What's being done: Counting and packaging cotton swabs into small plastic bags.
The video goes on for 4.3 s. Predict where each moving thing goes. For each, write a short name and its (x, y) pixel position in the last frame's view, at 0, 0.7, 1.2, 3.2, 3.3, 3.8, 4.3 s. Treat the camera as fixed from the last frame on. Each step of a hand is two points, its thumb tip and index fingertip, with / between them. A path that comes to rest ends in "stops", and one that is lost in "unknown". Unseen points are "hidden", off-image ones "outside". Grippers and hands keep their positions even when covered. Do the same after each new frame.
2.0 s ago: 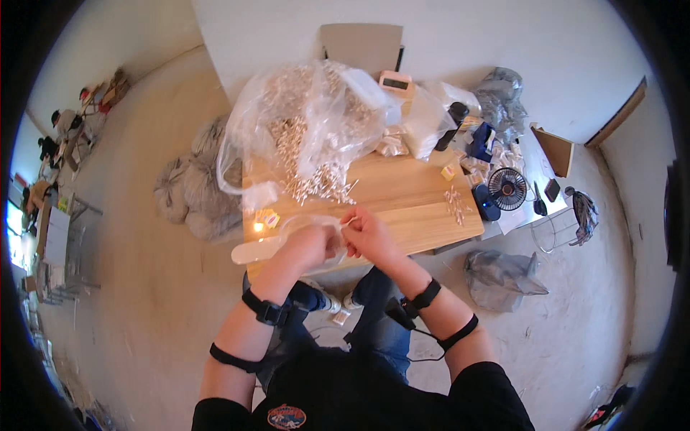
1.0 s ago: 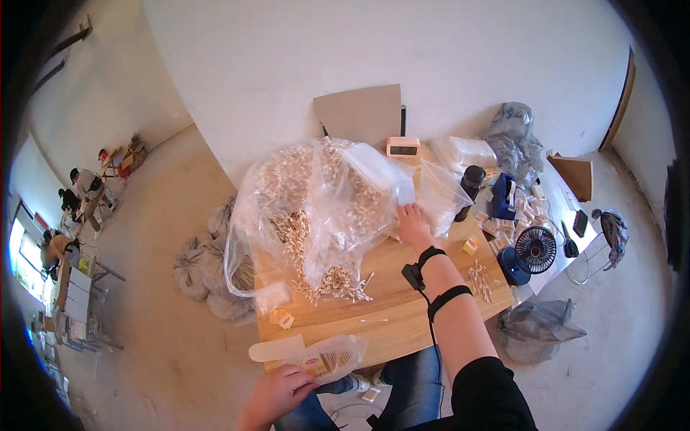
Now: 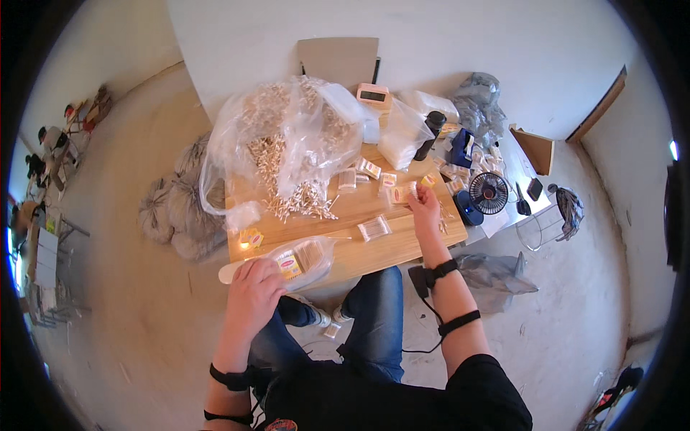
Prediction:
small cotton swab pack: (402, 194) (287, 263) hidden hidden hidden hidden hidden
left hand: (284, 293)/(280, 284) (275, 280)/(272, 277) (272, 286)/(268, 281) (317, 293)/(322, 273) (319, 294)/(323, 273) (314, 284)/(312, 274) (311, 288)/(308, 283)
right hand: (410, 195)/(415, 188) (305, 281)/(294, 278) (342, 225)/(335, 218) (341, 248)/(343, 237) (334, 258)/(338, 245) (329, 234)/(327, 227) (385, 190)/(389, 175)

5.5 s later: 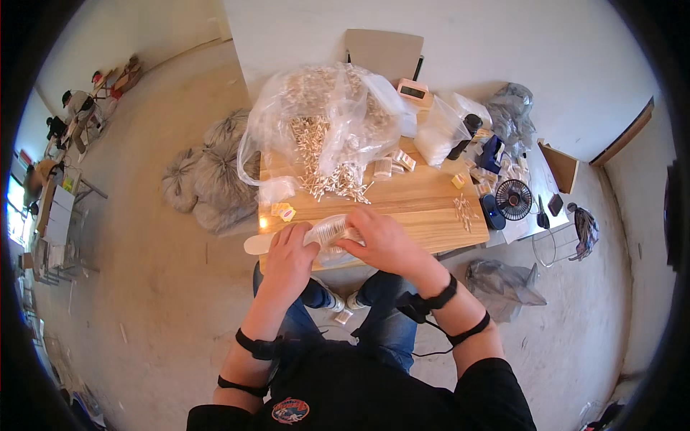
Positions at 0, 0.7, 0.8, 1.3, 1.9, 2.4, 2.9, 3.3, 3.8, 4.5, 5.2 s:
small cotton swab pack: (404, 161) (404, 161) (404, 161) (400, 160) (415, 184) (352, 237) stops
left hand: (315, 256)/(314, 251) (319, 260)/(319, 257) (316, 264)/(318, 260) (322, 264)/(327, 256) (329, 260)/(327, 256) (342, 258)/(340, 255) (353, 262)/(354, 242) (352, 262)/(357, 237) (351, 256)/(353, 238) (319, 240)/(317, 235) (305, 246)/(301, 237)
right hand: (347, 242)/(354, 225) (327, 254)/(328, 245) (326, 256)/(328, 248) (403, 175)/(405, 161) (414, 194)/(419, 189) (371, 237)/(361, 226) (374, 243)/(357, 226) (379, 237)/(373, 231) (381, 229)/(382, 222) (386, 232)/(389, 227) (384, 234)/(386, 230)

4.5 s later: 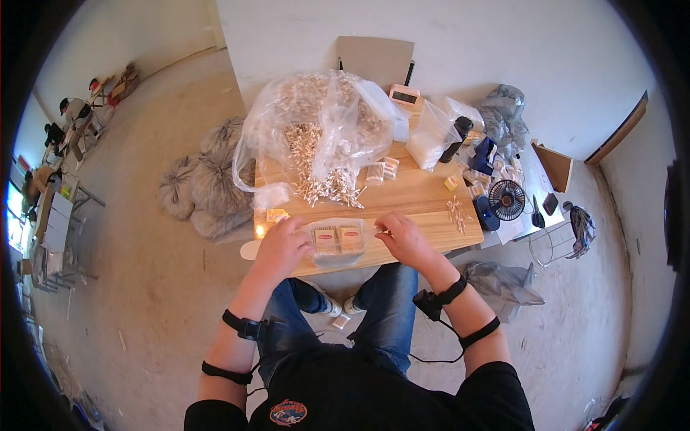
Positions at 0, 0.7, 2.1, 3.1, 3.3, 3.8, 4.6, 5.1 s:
left hand: (312, 244)/(310, 239) (299, 250)/(295, 242) (303, 246)/(298, 243) (320, 242)/(312, 241) (317, 242)/(311, 243) (316, 244)/(313, 243) (327, 245)/(320, 242) (328, 247)/(322, 244)
right hand: (378, 235)/(380, 230) (376, 237)/(378, 233) (375, 239)/(376, 236) (354, 242)/(357, 236) (354, 243)/(358, 237) (353, 246)/(357, 240) (347, 244)/(350, 238) (343, 245)/(348, 242)

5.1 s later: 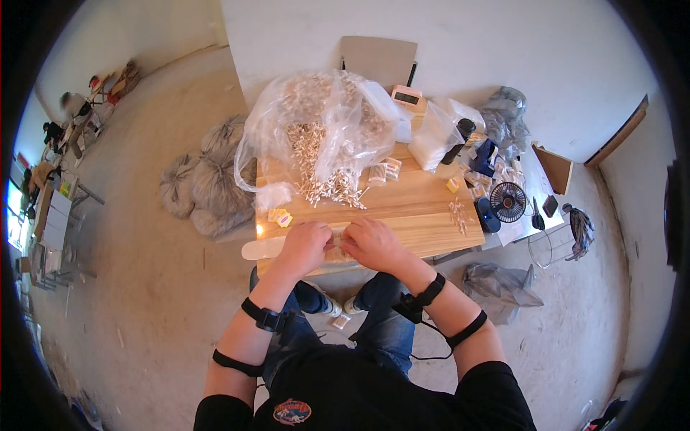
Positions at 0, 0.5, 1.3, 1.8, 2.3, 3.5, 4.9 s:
clear zip bag for swab packs: (336, 247) (337, 246) (336, 246) (337, 248) (336, 251) (351, 243) (342, 247)
left hand: (332, 247)/(326, 244) (331, 248)/(327, 244) (333, 248)/(328, 245) (333, 248)/(329, 246) (332, 250)/(329, 247) (349, 247)/(344, 243) (334, 248)/(330, 244)
right hand: (347, 246)/(352, 242) (343, 245)/(347, 242) (342, 246)/(347, 244) (345, 249)/(348, 246) (345, 251)/(347, 248) (370, 244)/(374, 241) (356, 245)/(359, 243)

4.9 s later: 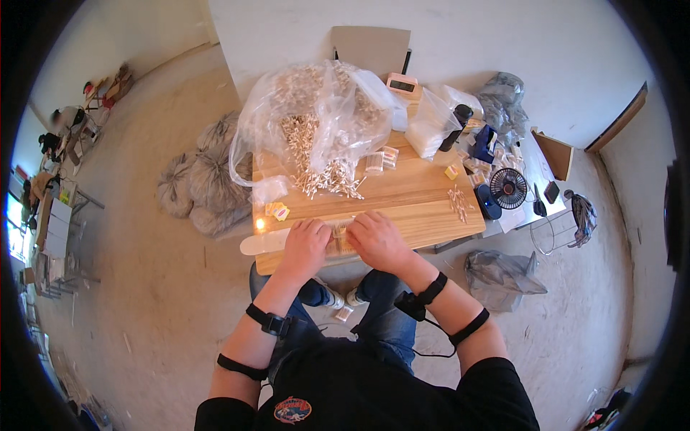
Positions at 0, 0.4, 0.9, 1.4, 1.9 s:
left hand: (330, 240)/(326, 237) (330, 240)/(327, 236) (323, 243)/(318, 239) (304, 245)/(300, 242) (308, 242)/(300, 235)
right hand: (353, 237)/(355, 234) (344, 238)/(347, 236) (350, 240)/(353, 235) (370, 235)/(372, 231) (374, 231)/(377, 225)

